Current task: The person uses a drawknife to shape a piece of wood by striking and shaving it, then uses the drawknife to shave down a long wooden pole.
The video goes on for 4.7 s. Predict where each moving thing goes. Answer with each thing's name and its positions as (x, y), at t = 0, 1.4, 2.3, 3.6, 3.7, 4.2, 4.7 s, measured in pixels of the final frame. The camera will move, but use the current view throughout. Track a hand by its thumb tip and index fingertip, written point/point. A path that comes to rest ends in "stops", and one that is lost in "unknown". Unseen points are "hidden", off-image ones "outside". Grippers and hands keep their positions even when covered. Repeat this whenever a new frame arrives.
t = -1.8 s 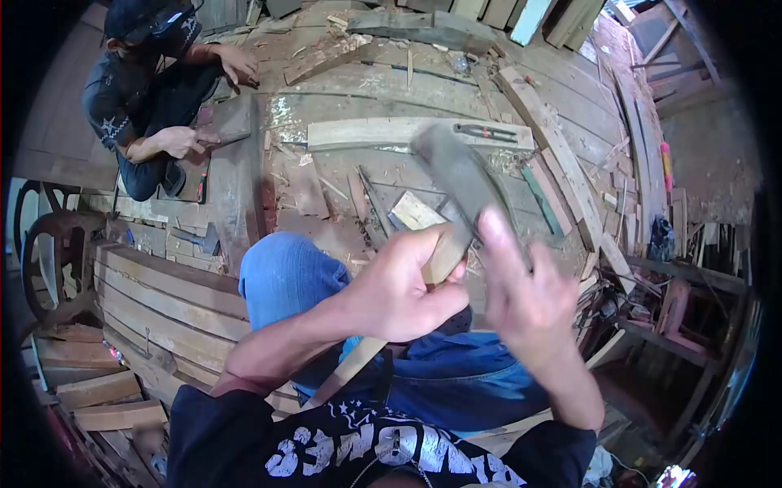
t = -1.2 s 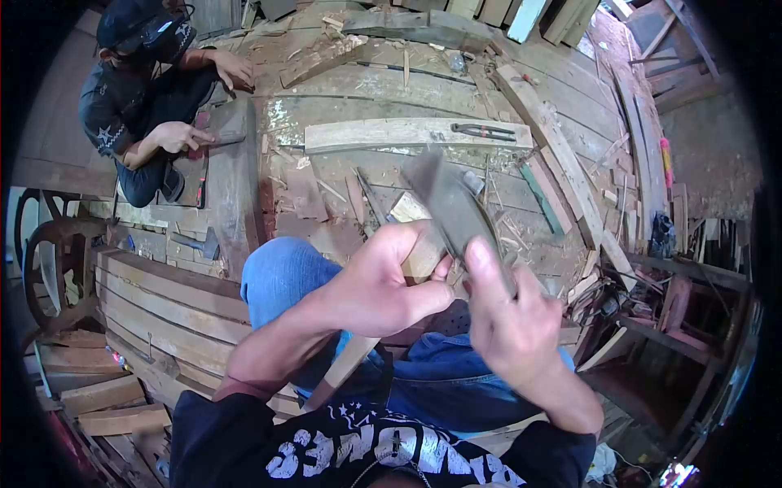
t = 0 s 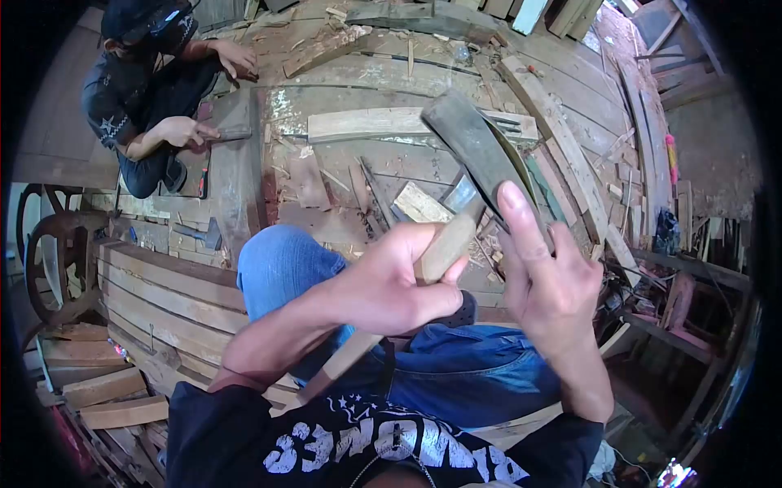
long pointed wooden stick: (357, 349) (357, 384) (512, 25) hidden hidden (429, 196) (418, 223)
flat gray blade tool: (479, 156) (620, 199) (551, 160) (597, 236) (593, 247) (480, 297) (457, 284)
left hand: (455, 298)/(446, 281) (461, 383)/(426, 356) unknown
right hand: (496, 265)/(468, 220) (516, 293)/(499, 263) (546, 184)/(556, 178) (560, 262)/(571, 254) (551, 279)/(563, 269) (421, 331)/(437, 333) (402, 321)/(425, 329)

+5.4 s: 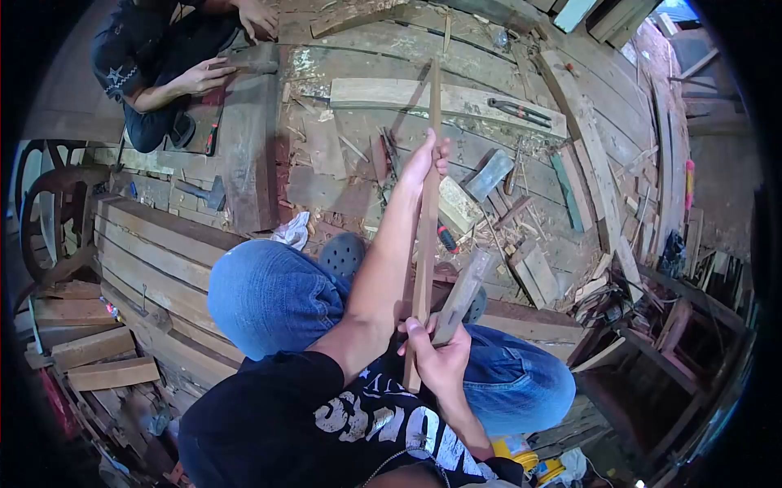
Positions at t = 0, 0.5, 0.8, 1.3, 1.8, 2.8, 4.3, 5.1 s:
long pointed wooden stick: (429, 220) (426, 212) (423, 201) (423, 188) (420, 189) (423, 187) (443, 171) (478, 63)
flat gray blade tool: (462, 296) (445, 291) (428, 287) (424, 290) (424, 291) (420, 289) (473, 319) (457, 303)
left hand: (430, 128)/(447, 141) (428, 140)/(437, 149) (427, 142)/(435, 153) (427, 144)/(433, 152) (423, 143)/(430, 152) (427, 149)/(433, 167) (430, 104)/(447, 114) (462, 48)/(498, 56)
right hand: (416, 320)/(423, 330) (404, 316)/(417, 321) (403, 313)/(413, 311) (400, 322)/(414, 316) (399, 324)/(415, 311) (400, 324)/(417, 318) (446, 356)/(457, 342) (435, 331)/(446, 321)

